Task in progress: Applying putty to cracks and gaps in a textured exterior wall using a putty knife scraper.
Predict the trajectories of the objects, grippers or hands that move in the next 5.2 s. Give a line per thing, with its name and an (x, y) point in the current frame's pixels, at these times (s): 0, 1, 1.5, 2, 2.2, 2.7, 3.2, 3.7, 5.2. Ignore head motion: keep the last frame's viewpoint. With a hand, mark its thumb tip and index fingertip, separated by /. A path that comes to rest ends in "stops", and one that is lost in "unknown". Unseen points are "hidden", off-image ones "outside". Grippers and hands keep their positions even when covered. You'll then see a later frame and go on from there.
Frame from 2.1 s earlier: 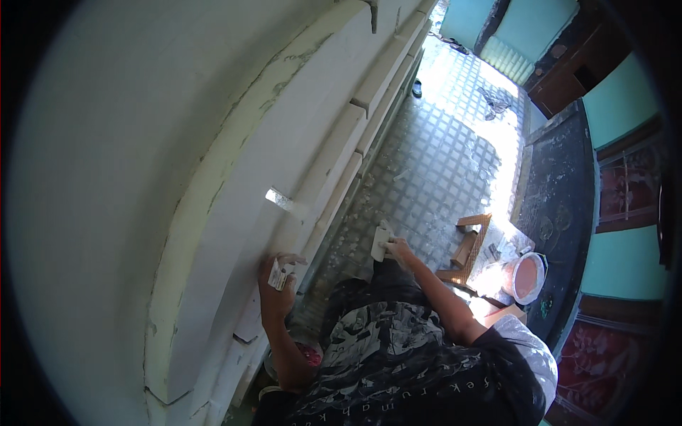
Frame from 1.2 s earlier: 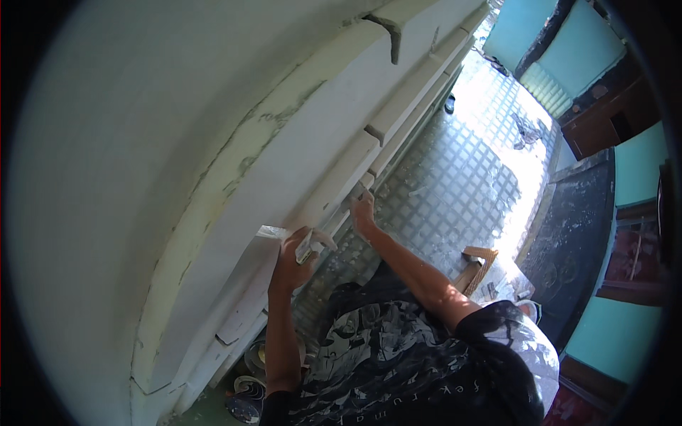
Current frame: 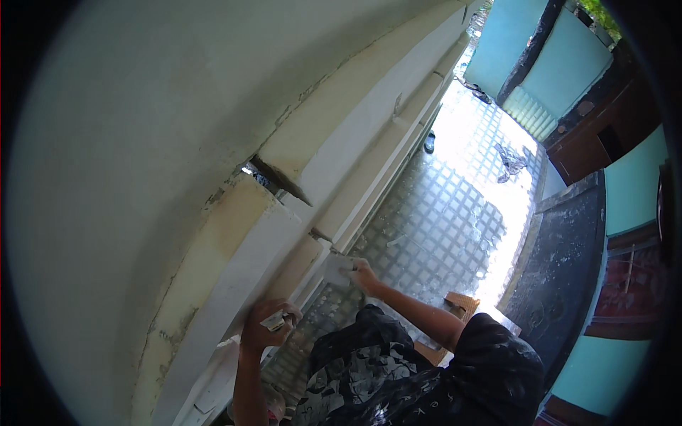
narrow putty knife: (276, 319) (270, 323) (273, 322) (281, 310) (287, 303) (276, 365) (268, 397) (282, 414) outside
wide flat putty scraper: (339, 269) (350, 244) (378, 187) (356, 237) (332, 259) (343, 288) (293, 354) (344, 254) (255, 354)
left hand: (286, 321)/(294, 318) (284, 323)/(293, 318) (285, 324)/(292, 320) (287, 318)/(294, 315) (288, 316)/(296, 312) (284, 363)/(288, 361) (274, 393)/(276, 390) (292, 405)/(290, 403) outside
right hand: (344, 261)/(342, 258) (353, 236)/(350, 228) (373, 194)/(373, 185) (352, 246)/(351, 239) (325, 259)/(326, 250) (339, 294)/(339, 285) (297, 355)/(292, 349) (337, 261)/(337, 251) (270, 355)/(253, 357)

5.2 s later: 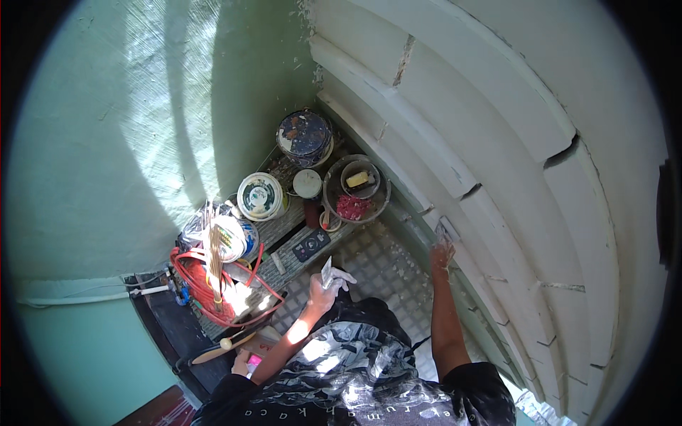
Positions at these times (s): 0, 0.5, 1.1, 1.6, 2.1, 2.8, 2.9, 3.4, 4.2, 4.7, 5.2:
narrow putty knife: (327, 274) (291, 258) (282, 251) (281, 250) (275, 254) (271, 269) (274, 271) (280, 252) (356, 234) (349, 234) (358, 229)
wide flat putty scraper: (447, 231) (428, 204) (404, 168) (390, 150) (374, 129) (343, 106) (336, 91) (349, 170) (437, 274) (450, 246) (470, 290)
left hand: (339, 283)/(347, 281) (309, 265)/(313, 264) (300, 259)/(304, 258) (298, 258)/(303, 256) (293, 262)/(297, 259) (288, 274)/(285, 271) (291, 277)/(284, 273) (299, 262)/(303, 259) (365, 254)/(371, 255) (363, 254)/(367, 253) (374, 248)/(377, 245)
right hand: (440, 246)/(443, 228) (412, 220)/(418, 205) (390, 188)/(392, 179) (385, 169)/(384, 160) (367, 144)/(365, 132) (343, 120)/(340, 107) (335, 109)/(331, 97) (349, 172)/(353, 167) (424, 283)/(432, 266) (436, 253)/(445, 239) (459, 295)/(467, 284)

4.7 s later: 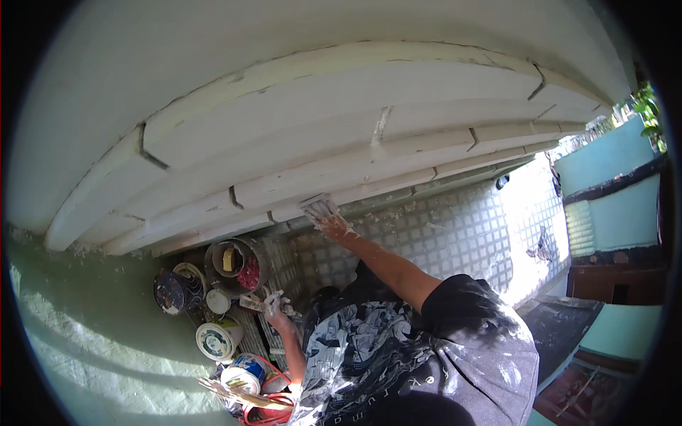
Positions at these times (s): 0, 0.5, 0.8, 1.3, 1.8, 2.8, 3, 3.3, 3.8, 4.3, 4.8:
narrow putty knife: (254, 304) (249, 297) (251, 294) (240, 296) (209, 272) (172, 198) (169, 200) (163, 208) (152, 217) (151, 222) (152, 226)
wide flat putty scraper: (318, 207) (376, 200) (332, 204) (367, 196) (379, 198) (368, 193) (404, 185) (385, 194) (405, 186) (408, 189) (413, 183)
left hand: (277, 299)/(278, 295) (272, 290)/(272, 286) (275, 289)/(275, 285) (263, 292)/(263, 288) (213, 244)/(217, 237) (189, 165)/(154, 132) (186, 166)/(151, 135) (176, 172)/(156, 154) (174, 185)/(170, 181) (172, 186)/(175, 185) (165, 180)/(170, 179)
right hand: (318, 224)/(307, 211) (376, 213)/(369, 200) (334, 216)/(327, 205) (370, 207)/(363, 196) (380, 206)/(378, 193) (376, 205)/(366, 189) (405, 201)/(399, 180) (394, 207)/(385, 188) (392, 197)/(408, 176) (398, 201)/(405, 181) (403, 196)/(415, 177)

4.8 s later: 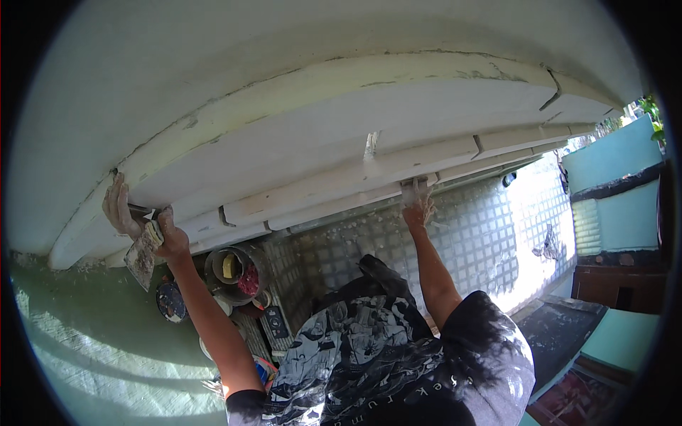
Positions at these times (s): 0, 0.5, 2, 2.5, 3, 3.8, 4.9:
narrow putty knife: (145, 252) (144, 254) (137, 263) (137, 263) (142, 260) (279, 344) (264, 313)
wide flat putty scraper: (415, 189) (418, 195) (436, 190) (432, 186) (411, 193) (371, 199) (426, 288)
left hand: (153, 206)/(158, 205) (149, 202)/(156, 201) (152, 215)/(156, 213) (154, 218)/(158, 218) (158, 214)/(155, 210) (281, 343)/(275, 327) (266, 319)/(275, 304)
right hand: (404, 201)/(416, 182) (415, 202)/(420, 188) (422, 196)/(428, 186) (423, 190)/(427, 181) (404, 196)/(410, 185) (360, 210)/(372, 197) (426, 275)/(427, 277)

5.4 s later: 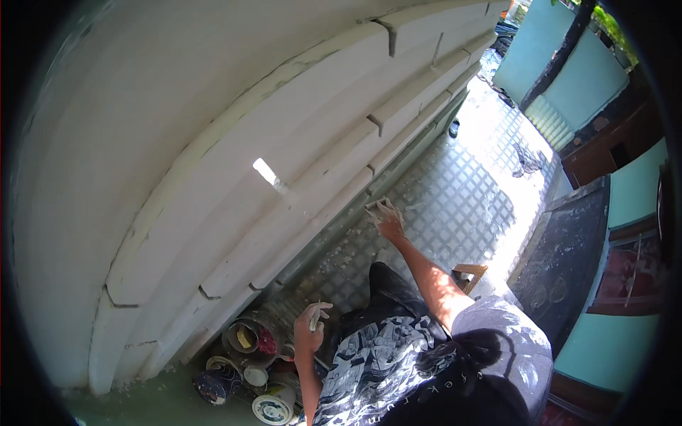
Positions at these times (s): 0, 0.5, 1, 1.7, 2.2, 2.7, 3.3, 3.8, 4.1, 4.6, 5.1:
narrow putty knife: (314, 318) (360, 233) (405, 196) (427, 133) (424, 130) (432, 123) (447, 94) (439, 98) (437, 101) stops
wide flat putty scraper: (378, 209) (380, 170) (396, 158) (411, 140) (434, 114) (445, 104) (464, 89) (473, 85) (470, 77) (464, 85) (479, 72)
left hand: (318, 328)/(327, 307) (359, 243)/(371, 225) (403, 205)/(417, 193) (431, 146)/(441, 135) (437, 139)/(438, 126) (442, 130)/(441, 117) (441, 90)/(437, 84) (435, 92)/(422, 86) (433, 101)/(423, 86) stops
right hand: (376, 218)/(380, 202) (386, 186)/(374, 170) (399, 173)/(390, 155) (412, 149)/(406, 135) (437, 127)/(430, 110) (448, 115)/(440, 101) (464, 98)/(461, 85) (473, 91)/(471, 82) (472, 86)/(467, 76) (468, 90)/(462, 83) (476, 74)/(475, 71)

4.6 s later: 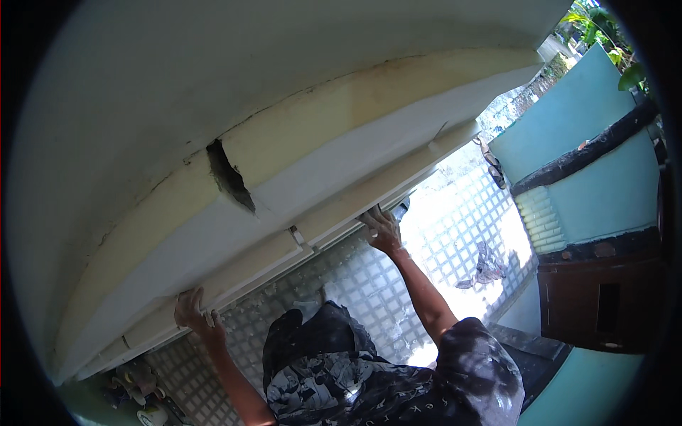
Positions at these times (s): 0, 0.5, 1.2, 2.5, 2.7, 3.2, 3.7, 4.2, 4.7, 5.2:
narrow putty knife: (210, 318) (211, 318) (214, 315) (213, 414) (207, 414) (203, 415) (206, 406) (202, 397) (184, 378) (159, 334)
wide flat putty scraper: (371, 216) (427, 181) (322, 287) (246, 306) (258, 283) (249, 278) (256, 281) (297, 259) (272, 291) (253, 297)
left hand: (211, 309)/(198, 291) (212, 310)/(198, 292) (216, 307)/(200, 290) (229, 416)/(220, 409) (224, 417)/(215, 411) (222, 417)/(213, 411) (226, 407)/(217, 401) (225, 396)/(214, 389) (194, 375)/(177, 365) (156, 339)/(139, 326)
right hand: (374, 226)/(366, 213) (420, 184)/(420, 177) (329, 291)/(325, 280) (249, 307)/(248, 294) (253, 292)/(255, 279) (248, 297)/(246, 280) (252, 295)/(251, 284) (282, 275)/(289, 258) (282, 301)/(277, 287) (263, 311)/(253, 296)

